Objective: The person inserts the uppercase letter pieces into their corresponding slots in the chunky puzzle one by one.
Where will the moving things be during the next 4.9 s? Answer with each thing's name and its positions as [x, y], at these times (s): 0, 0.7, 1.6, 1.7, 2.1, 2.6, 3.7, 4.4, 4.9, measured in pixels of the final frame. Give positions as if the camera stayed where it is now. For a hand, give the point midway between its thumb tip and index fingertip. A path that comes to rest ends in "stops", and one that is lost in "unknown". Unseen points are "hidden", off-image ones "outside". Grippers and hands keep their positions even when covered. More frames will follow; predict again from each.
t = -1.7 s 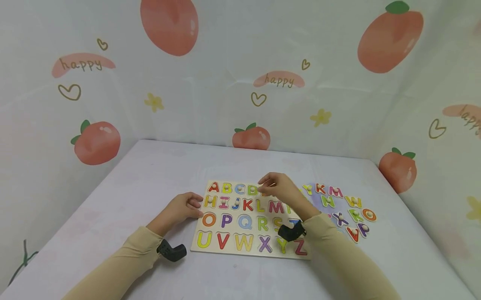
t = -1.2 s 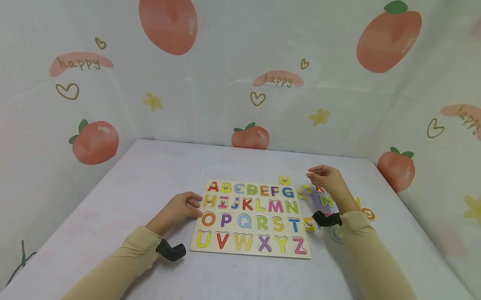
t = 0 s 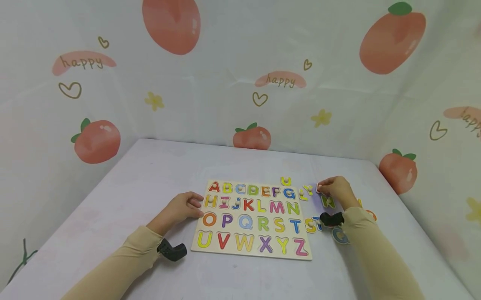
red letter K piece: [320, 187] [295, 184] [250, 202] stops
right hand: [318, 188] [292, 183] [246, 203] [245, 203] [242, 205] [242, 206] [292, 185] [302, 193] [300, 196]

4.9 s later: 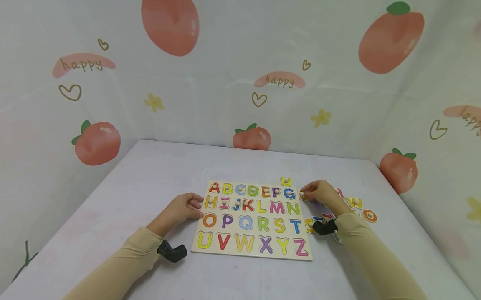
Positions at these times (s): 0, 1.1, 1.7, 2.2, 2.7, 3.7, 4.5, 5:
yellow letter L piece: [303, 196] [272, 196] [260, 205] stops
right hand: [300, 196] [270, 200] [256, 207] [256, 208] [256, 207] [310, 179] [337, 190] [334, 191]

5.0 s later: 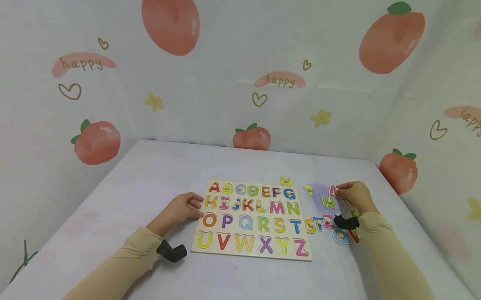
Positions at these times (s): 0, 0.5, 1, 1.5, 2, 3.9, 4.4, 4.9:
pink letter M piece: [334, 191] [310, 184] [283, 198] [275, 206] stops
right hand: [334, 191] [310, 184] [283, 198] [274, 208] [274, 208] unknown

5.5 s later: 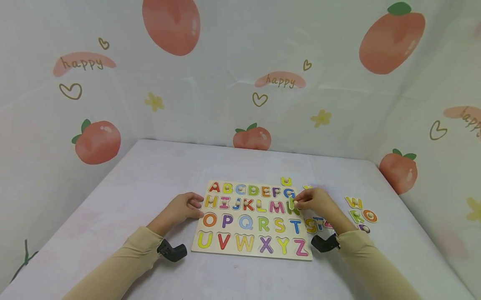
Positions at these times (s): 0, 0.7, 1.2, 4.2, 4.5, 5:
orange letter O piece: [370, 216] [370, 216] [370, 216] [351, 198] [323, 191] [270, 199]
right hand: [294, 205] [291, 210] [293, 209] [348, 198] [322, 192] [268, 201]

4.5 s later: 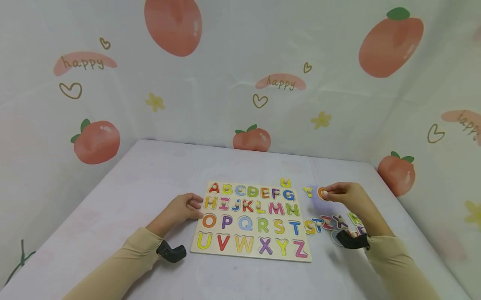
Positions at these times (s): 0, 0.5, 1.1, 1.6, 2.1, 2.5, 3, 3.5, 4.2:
orange letter O piece: [322, 193] [270, 200] [226, 212] [212, 218] stops
right hand: [321, 194] [268, 203] [225, 214] [209, 220] [205, 222] [204, 223] [204, 221] [238, 198] [299, 191]

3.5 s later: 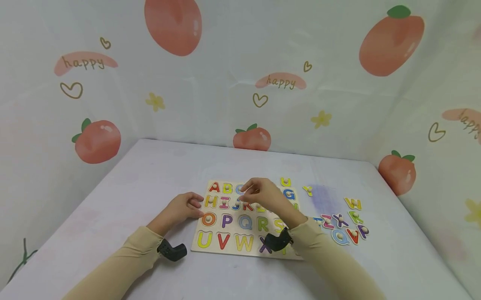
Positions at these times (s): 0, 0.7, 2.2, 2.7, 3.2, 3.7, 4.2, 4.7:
purple letter P piece: [363, 232] hidden [363, 230] [363, 230] [361, 219] [309, 204] [261, 205] [227, 219]
right hand: [238, 197] [299, 190] [362, 225] [362, 231] [357, 218] [307, 206] [260, 207] [228, 218]

